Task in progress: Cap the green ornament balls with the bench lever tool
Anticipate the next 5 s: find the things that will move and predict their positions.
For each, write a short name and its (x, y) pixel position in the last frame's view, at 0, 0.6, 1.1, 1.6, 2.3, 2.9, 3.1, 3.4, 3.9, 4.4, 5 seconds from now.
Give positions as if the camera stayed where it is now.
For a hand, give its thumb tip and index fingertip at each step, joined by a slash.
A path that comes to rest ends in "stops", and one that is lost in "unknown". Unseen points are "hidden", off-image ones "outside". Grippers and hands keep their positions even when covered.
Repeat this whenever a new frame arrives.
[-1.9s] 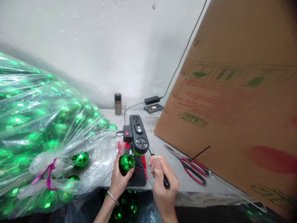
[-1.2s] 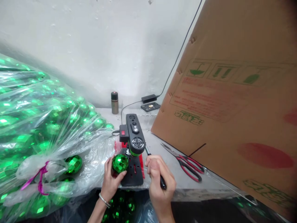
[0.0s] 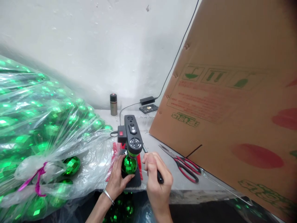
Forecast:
green faceted ornament ball: (129, 165) (130, 166) (131, 166) (132, 168) (132, 168) (132, 168) (133, 168) (134, 166) (119, 198) hidden hidden
green faceted ornament ball: (71, 166) (71, 166) (71, 166) (71, 166) (71, 166) (71, 166) (71, 166) (71, 166) (71, 166) (73, 164) (117, 167)
left hand: (131, 173)/(125, 156) (130, 175)/(125, 157) (136, 171)/(128, 158) (136, 173)/(128, 158) (136, 173)/(128, 159) (136, 173)/(129, 158) (136, 173)/(129, 158) (138, 173)/(130, 158) (117, 198)/(113, 184) (78, 168)/(79, 157) (117, 167)/(115, 159)
right hand: (151, 156)/(145, 172) (150, 153)/(145, 171) (150, 158)/(144, 173) (151, 168)/(143, 181) (150, 167)/(144, 182) (151, 169)/(143, 182) (150, 172)/(141, 185) (148, 164)/(144, 181) (149, 159)/(145, 178) (147, 162)/(144, 177) (149, 155)/(145, 171)

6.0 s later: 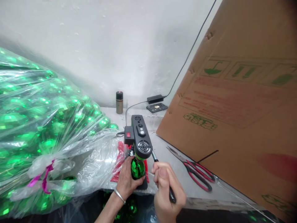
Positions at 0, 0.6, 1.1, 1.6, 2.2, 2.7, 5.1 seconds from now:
right hand: (160, 169)/(154, 183) (160, 173)/(152, 187) stops

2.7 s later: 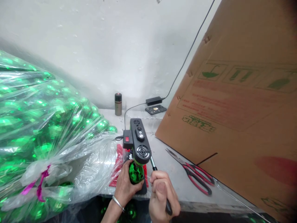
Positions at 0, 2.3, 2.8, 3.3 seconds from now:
large clear plastic bag of green ornaments: (45, 134) hidden hidden outside

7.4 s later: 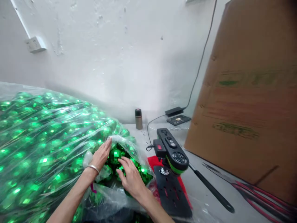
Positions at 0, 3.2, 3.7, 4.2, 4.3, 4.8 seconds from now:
green faceted ornament ball: hidden (162, 186) (168, 189) (171, 190) stops
large clear plastic bag of green ornaments: (60, 152) (94, 150) stops
left hand: (103, 151)/(115, 140) (168, 194)/(153, 176) (175, 200)/(159, 176) (178, 201)/(163, 176) (178, 203)/(163, 177) (179, 204)/(164, 178)

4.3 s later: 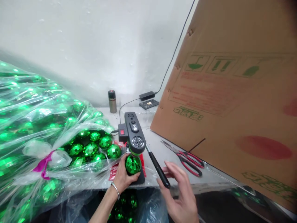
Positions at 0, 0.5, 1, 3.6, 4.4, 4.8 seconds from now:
green faceted ornament ball: (114, 152) (114, 152) (114, 152) (114, 152) (103, 154) (121, 169)
left hand: (137, 173)/(128, 155) (138, 174)/(129, 155) (138, 174)/(130, 155) (117, 175)/(119, 165) (96, 148)/(104, 148) (118, 167)/(118, 161)
right hand: (160, 179)/(162, 166) (152, 161)/(147, 174) (152, 165)/(147, 176) (152, 152)/(148, 167) (153, 153)/(148, 171) (152, 150)/(148, 168)

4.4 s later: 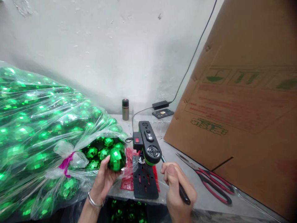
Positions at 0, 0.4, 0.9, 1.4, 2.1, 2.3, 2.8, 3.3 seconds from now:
green faceted ornament ball: (116, 160) (133, 178) (142, 177) (146, 175) stops
left hand: (111, 153)/(117, 154) (131, 175)/(129, 169) (145, 184)/(137, 166) (149, 181)/(142, 163) (150, 183)/(143, 165) (150, 184)/(142, 165) (152, 186)/(143, 165) (151, 186)/(143, 165)
right hand: (170, 165)/(164, 184) (169, 162)/(165, 181) (170, 165)/(165, 183) (169, 168)/(165, 183) (169, 175)/(161, 188) (169, 176)/(161, 189) (166, 180)/(161, 192) (169, 166)/(164, 182)

